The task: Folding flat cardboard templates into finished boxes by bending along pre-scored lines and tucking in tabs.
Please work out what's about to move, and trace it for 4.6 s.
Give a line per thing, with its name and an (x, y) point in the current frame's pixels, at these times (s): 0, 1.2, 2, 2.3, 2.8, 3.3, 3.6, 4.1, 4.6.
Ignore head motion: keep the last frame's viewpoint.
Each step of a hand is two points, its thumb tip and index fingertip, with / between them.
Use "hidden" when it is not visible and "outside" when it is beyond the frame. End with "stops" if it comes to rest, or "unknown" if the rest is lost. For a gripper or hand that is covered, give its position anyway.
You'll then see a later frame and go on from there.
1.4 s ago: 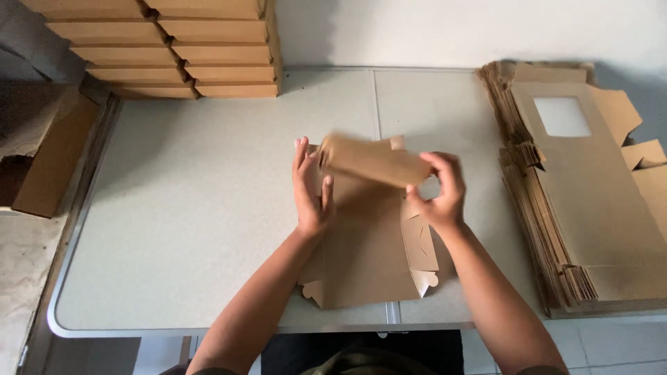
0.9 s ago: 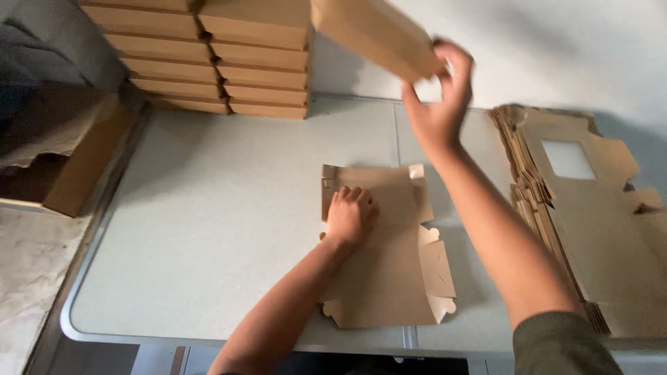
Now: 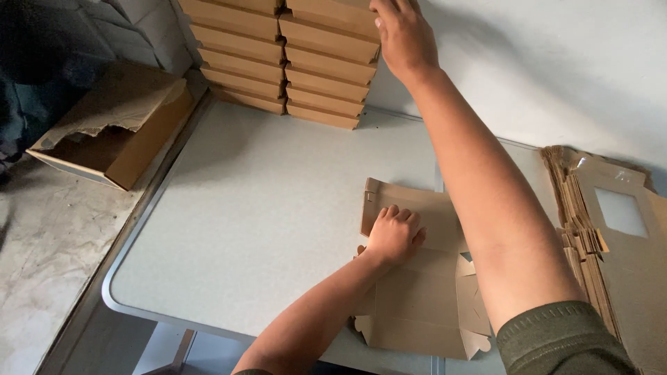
brown cardboard box template: (417, 267) (412, 265) (416, 205) (413, 204) (414, 204) (424, 212) (424, 214) (427, 212) (431, 213)
left hand: (419, 227)/(408, 232) (442, 318)/(434, 276) (442, 273)/(444, 246) (440, 269)/(433, 228) (443, 261)/(436, 233) (438, 279)/(439, 254) (433, 280)/(437, 258) (432, 260)/(422, 254) (404, 253)/(380, 237)
right hand: (386, 19)/(378, 15) (467, 239)/(464, 234) (450, 266)/(451, 249) (444, 268)/(445, 247) (447, 263)/(444, 249) (444, 289)/(450, 274) (443, 295)/(450, 274) (452, 259)/(464, 275) (454, 261)/(454, 254)

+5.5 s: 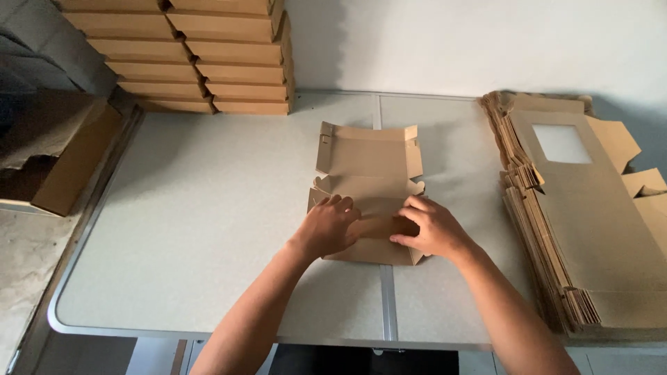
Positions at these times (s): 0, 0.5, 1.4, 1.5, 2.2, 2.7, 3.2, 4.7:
left hand: (354, 234)/(355, 217) (359, 233)/(356, 211) (373, 239)/(366, 200) (373, 238)/(365, 199) (375, 233)/(364, 199) (372, 235)/(361, 203) (373, 239)/(360, 199) (312, 208)/(305, 214)
right hand: (394, 241)/(401, 219) (392, 249)/(398, 214) (394, 237)/(393, 213) (395, 234)/(393, 201) (393, 234)/(390, 196) (393, 233)/(388, 196) (412, 214)/(414, 198) (420, 203)/(436, 215)

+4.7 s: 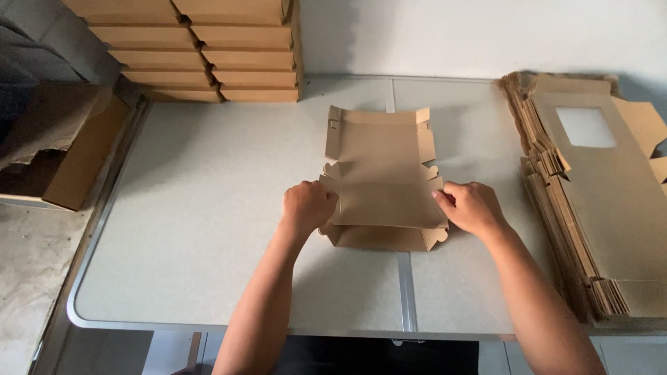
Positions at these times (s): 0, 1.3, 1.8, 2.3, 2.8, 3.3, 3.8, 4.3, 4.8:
left hand: (325, 200)/(318, 206) (321, 191)/(314, 201) (323, 188)/(318, 200) (329, 188)/(323, 198) (353, 196)/(341, 199) (357, 199)/(344, 206) (347, 201)/(335, 210) (347, 191)/(334, 203) (341, 193)/(334, 195)
right hand: (436, 193)/(454, 206) (436, 193)/(452, 206) (440, 191)/(451, 203) (437, 191)/(441, 200) (427, 192)/(430, 199) (420, 202)/(421, 205) (418, 212)/(421, 218) (418, 209)/(420, 216) (420, 205)/(419, 191)

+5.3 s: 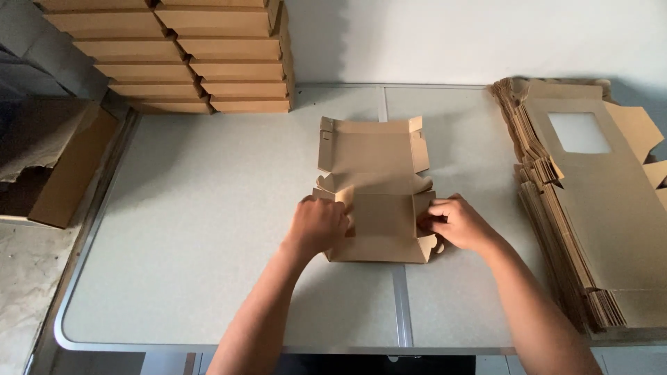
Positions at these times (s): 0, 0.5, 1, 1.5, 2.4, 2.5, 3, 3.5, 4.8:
left hand: (339, 218)/(335, 221) (335, 218)/(334, 213) (331, 221)/(333, 199) (342, 221)/(336, 211) (406, 256)/(400, 225) (408, 259)/(398, 229) (396, 250)/(387, 224) (397, 257)/(388, 221) (392, 216)/(393, 213)
right hand: (422, 226)/(427, 228) (422, 219)/(423, 221) (415, 226)/(417, 227) (414, 208)/(414, 205) (414, 247)/(425, 244) (405, 247)/(412, 242) (401, 236)/(401, 223) (399, 223)/(402, 220) (397, 227)/(394, 216)

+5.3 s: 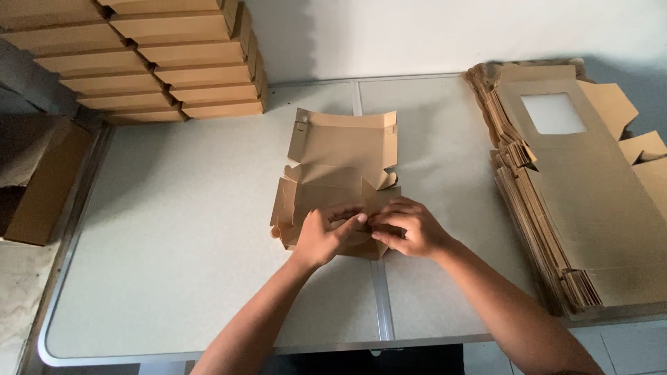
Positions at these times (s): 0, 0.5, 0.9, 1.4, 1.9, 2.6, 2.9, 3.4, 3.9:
brown cardboard box template: (340, 177) (337, 175) (337, 176) (336, 176) (339, 165) (352, 162) stops
brown cardboard box template: (351, 245) (351, 245) (351, 245) (351, 245) (361, 223) (366, 240) (363, 234) stops
left hand: (364, 214)/(362, 210) (370, 224)/(358, 193) (368, 231)/(371, 197) (353, 222)/(340, 193) (307, 199)/(315, 180) (338, 226)/(352, 189) (354, 219)/(356, 212) (360, 210)/(360, 208) (355, 206)/(355, 210)
right hand: (369, 234)/(373, 227) (372, 229)/(372, 220) (376, 220)/(373, 209) (363, 246)/(365, 205) (403, 211)/(397, 172) (385, 235)/(380, 230) (378, 226)/(377, 227) (377, 218)/(370, 214) (378, 224)/(375, 216)

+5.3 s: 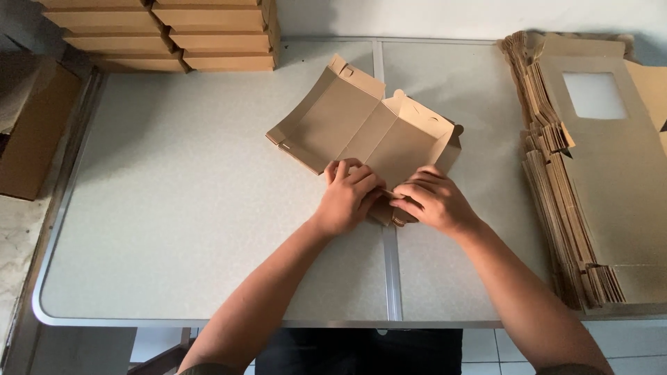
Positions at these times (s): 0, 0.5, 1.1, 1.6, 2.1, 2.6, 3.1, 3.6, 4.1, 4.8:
brown cardboard box template: (367, 133) (365, 135) (350, 157) (357, 155) (352, 157) (347, 161) (339, 170) (341, 178) (348, 186) (357, 213)
brown cardboard box template: (384, 213) (384, 213) (368, 235) (366, 238) (366, 238) (366, 238) (356, 253) (335, 259) (347, 271) (357, 305)
left hand: (379, 194)/(382, 187) (377, 204)/(374, 196) (301, 145)/(318, 138) (314, 157)/(324, 148) (311, 158)/(320, 152) (336, 180)/(339, 166) (380, 227)/(381, 190) (310, 158)/(299, 149) (285, 149)/(294, 152) (297, 159)/(298, 149)
right hand: (392, 201)/(396, 195) (453, 154)/(456, 129) (425, 170)/(414, 185) (419, 169)/(421, 141) (408, 186)/(408, 146) (412, 195)/(403, 148) (394, 209)/(384, 167) (408, 191)/(397, 160) (421, 183)/(402, 165) (414, 167)/(420, 134)

